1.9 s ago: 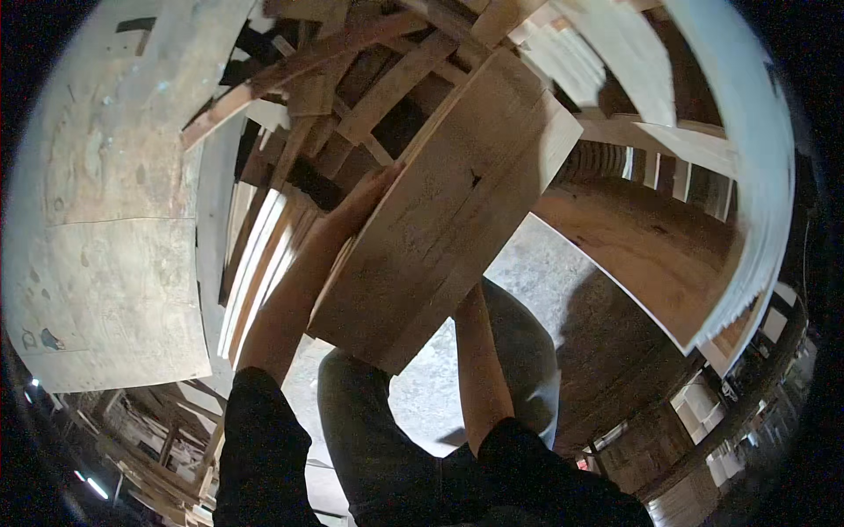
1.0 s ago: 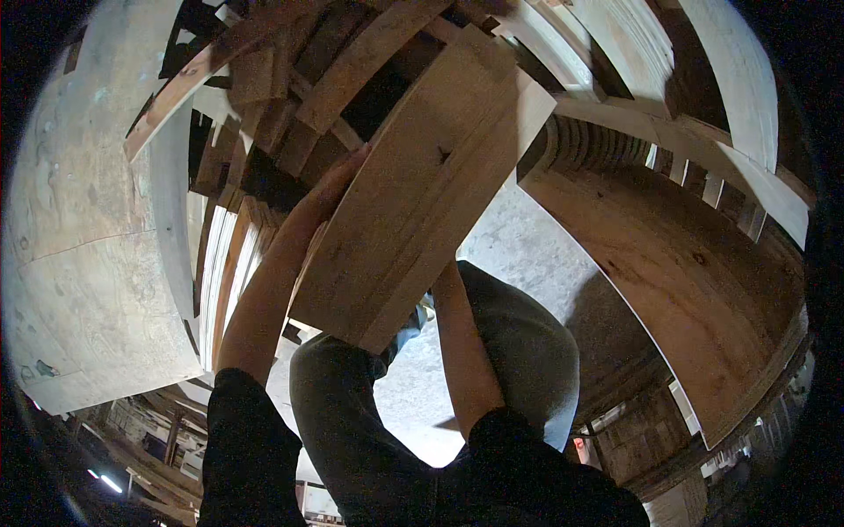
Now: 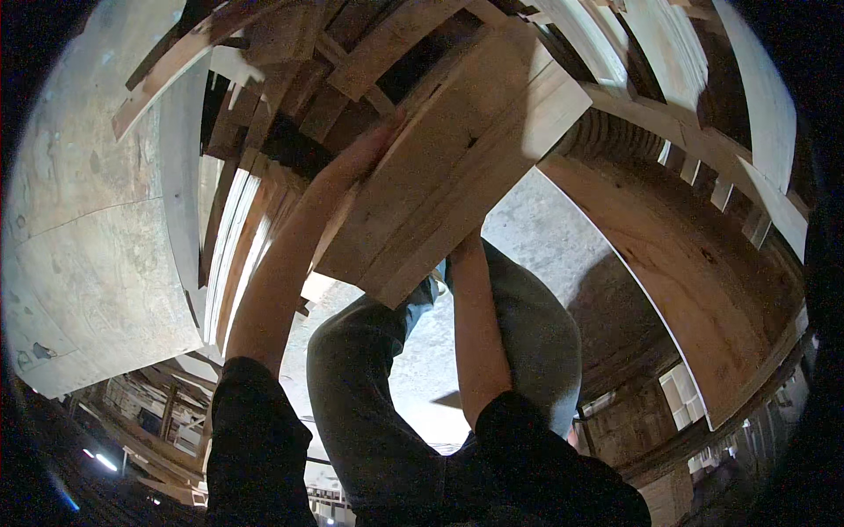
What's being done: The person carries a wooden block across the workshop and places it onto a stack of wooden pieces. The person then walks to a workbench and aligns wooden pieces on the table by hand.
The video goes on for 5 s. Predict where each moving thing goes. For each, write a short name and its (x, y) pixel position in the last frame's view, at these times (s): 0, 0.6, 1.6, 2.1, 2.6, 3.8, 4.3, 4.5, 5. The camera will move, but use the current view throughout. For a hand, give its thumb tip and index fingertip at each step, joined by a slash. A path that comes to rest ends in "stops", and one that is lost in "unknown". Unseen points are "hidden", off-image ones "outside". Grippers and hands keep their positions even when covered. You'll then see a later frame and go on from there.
stack of wide wooden boards: (448, 165) (458, 165) (440, 159) (432, 174) (470, 143) (449, 154) (451, 150) (453, 150) (462, 155)
flat pale wooden plank: hidden hidden hidden (322, 277) (346, 237) (329, 377) (193, 247) (192, 204) (192, 204)
left hand: (403, 109)/(408, 117) (442, 119)/(432, 103) (370, 213)/(353, 189) (318, 286)/(319, 276) (356, 261)/(322, 248) (329, 416)/(308, 413) (201, 328)/(177, 329) (268, 323)/(254, 315) (332, 244)/(304, 234)

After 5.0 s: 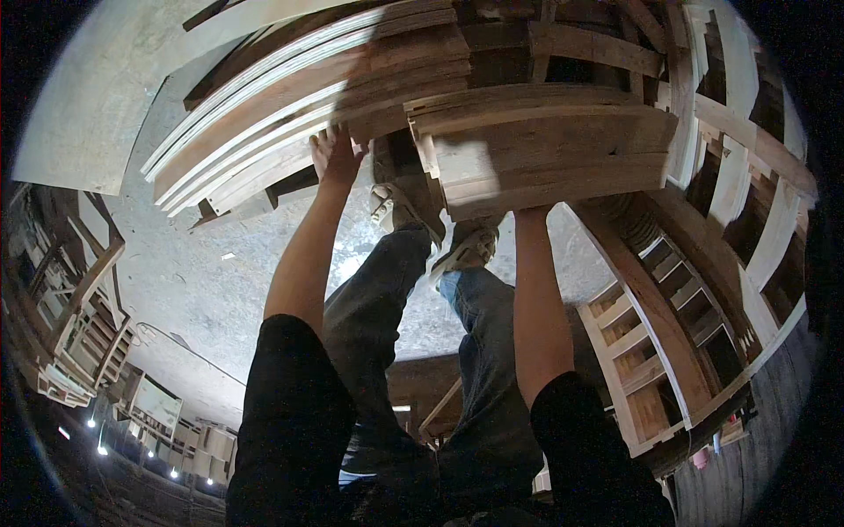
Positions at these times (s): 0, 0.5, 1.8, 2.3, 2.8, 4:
stack of wide wooden boards: (547, 152) (540, 152) (535, 148) (534, 155) (547, 138) (603, 174)
narrow pale wooden slat: (280, 170) (268, 187) hidden hidden (306, 189) (306, 189)
left hand: (360, 149)/(343, 119) (295, 179)/(274, 158) (534, 90)/(518, 97) (545, 103)/(520, 99) (560, 85)/(523, 86) (516, 401)/(543, 372)
right hand: (566, 171)/(542, 142) (563, 172)/(539, 145) (513, 176)/(494, 153) (516, 185)/(494, 161) (536, 173)/(516, 151) (501, 380)/(484, 386)

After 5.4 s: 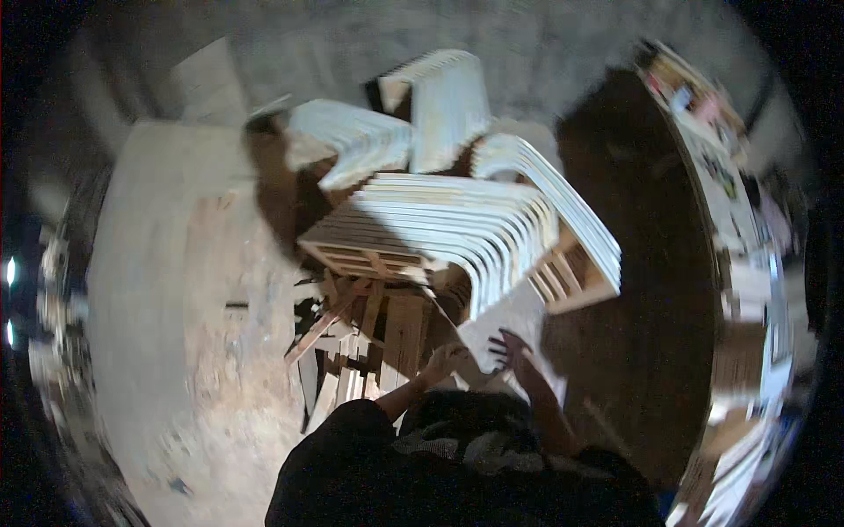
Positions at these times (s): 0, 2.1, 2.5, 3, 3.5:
left hand: (454, 353)/(461, 350) (578, 259)/(569, 259) (566, 251)/(559, 255) (522, 152)/(517, 156) (513, 148)/(512, 157)
right hand: (517, 343)/(500, 342) (641, 222)/(637, 222) (616, 167)/(612, 165) (591, 174)/(588, 176) (568, 115)/(568, 121)

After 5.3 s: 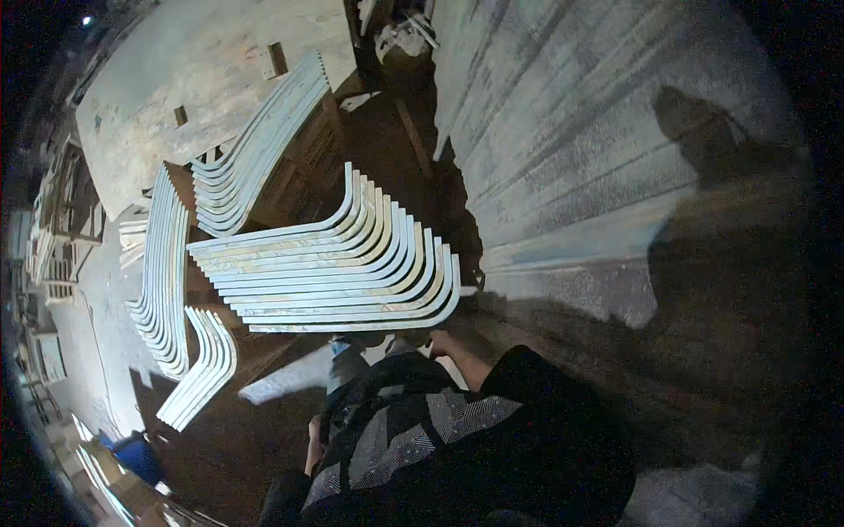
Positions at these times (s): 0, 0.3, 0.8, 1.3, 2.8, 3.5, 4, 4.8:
left hand: (325, 416)/(325, 416) (337, 425)/(336, 424) (341, 441)/(345, 442) (338, 454)/(340, 451) (235, 520)/(232, 518) outside outside (198, 510)/(198, 512)
right hand: (426, 353)/(426, 346) (436, 343)/(437, 336) (412, 342)/(408, 337) (365, 355)/(361, 347) (240, 506)/(247, 517) outside outside (180, 510)/(183, 496)

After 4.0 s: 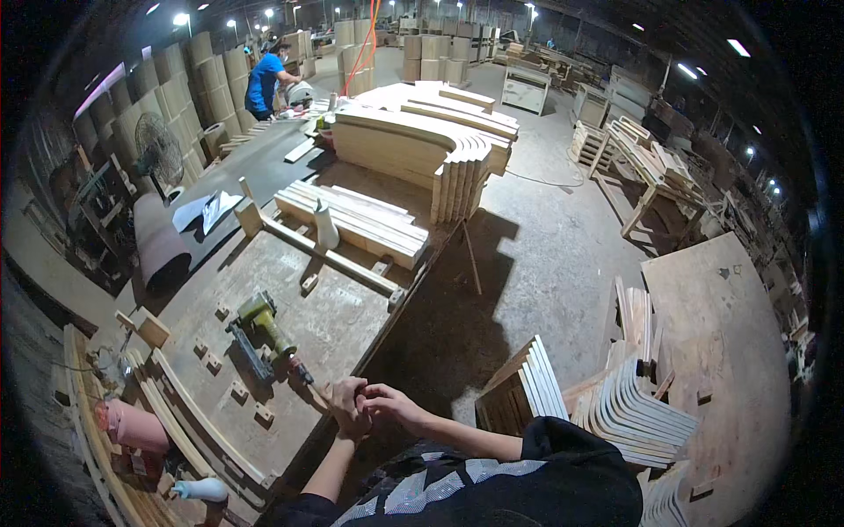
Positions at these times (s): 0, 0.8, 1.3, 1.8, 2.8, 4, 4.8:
left hand: (362, 396)/(364, 385) (451, 371)/(446, 368) (400, 361)/(395, 361) (345, 331)/(344, 335) (369, 297)/(372, 306) (402, 285)/(403, 285) (380, 287)/(380, 284)
right hand: (369, 398)/(361, 391) (462, 335)/(461, 334) (404, 324)/(404, 325) (357, 312)/(354, 310) (393, 295)/(398, 273) (410, 275)/(421, 238) (397, 275)/(398, 262)

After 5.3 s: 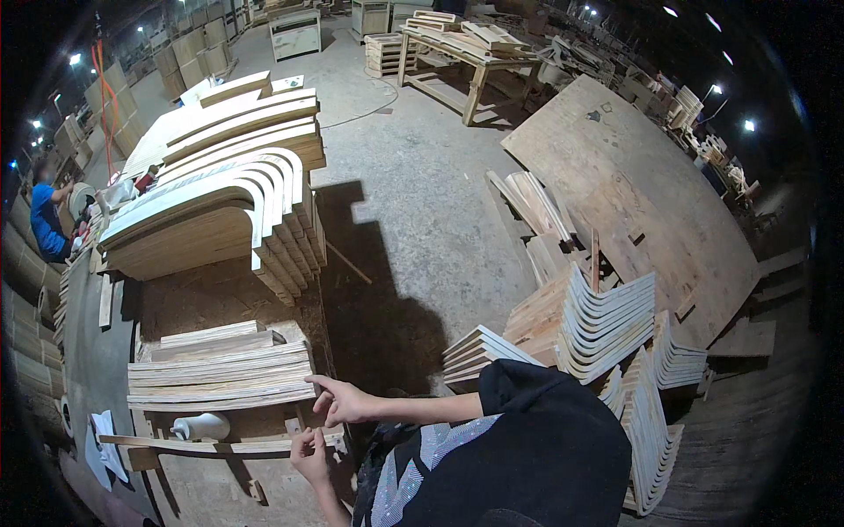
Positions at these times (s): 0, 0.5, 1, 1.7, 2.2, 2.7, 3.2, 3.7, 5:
long thin wooden strip: (208, 447) (208, 447) (208, 447) (208, 447) (208, 447) (208, 447) (228, 446) (216, 450) (210, 450)
left hand: (317, 433)/(314, 435) (316, 431)/(322, 434) (332, 430)/(333, 425) (330, 439)/(327, 436) (327, 451)/(323, 449) (285, 452)/(301, 463) (278, 433)/(294, 448) (278, 434)/(298, 451) (315, 439)/(330, 444)
right hand: (330, 424)/(307, 378) (322, 415)/(308, 389) (322, 414)/(314, 385) (322, 414)/(312, 394) (327, 432)/(309, 415) (318, 421)/(305, 411) (336, 435)/(318, 420) stops

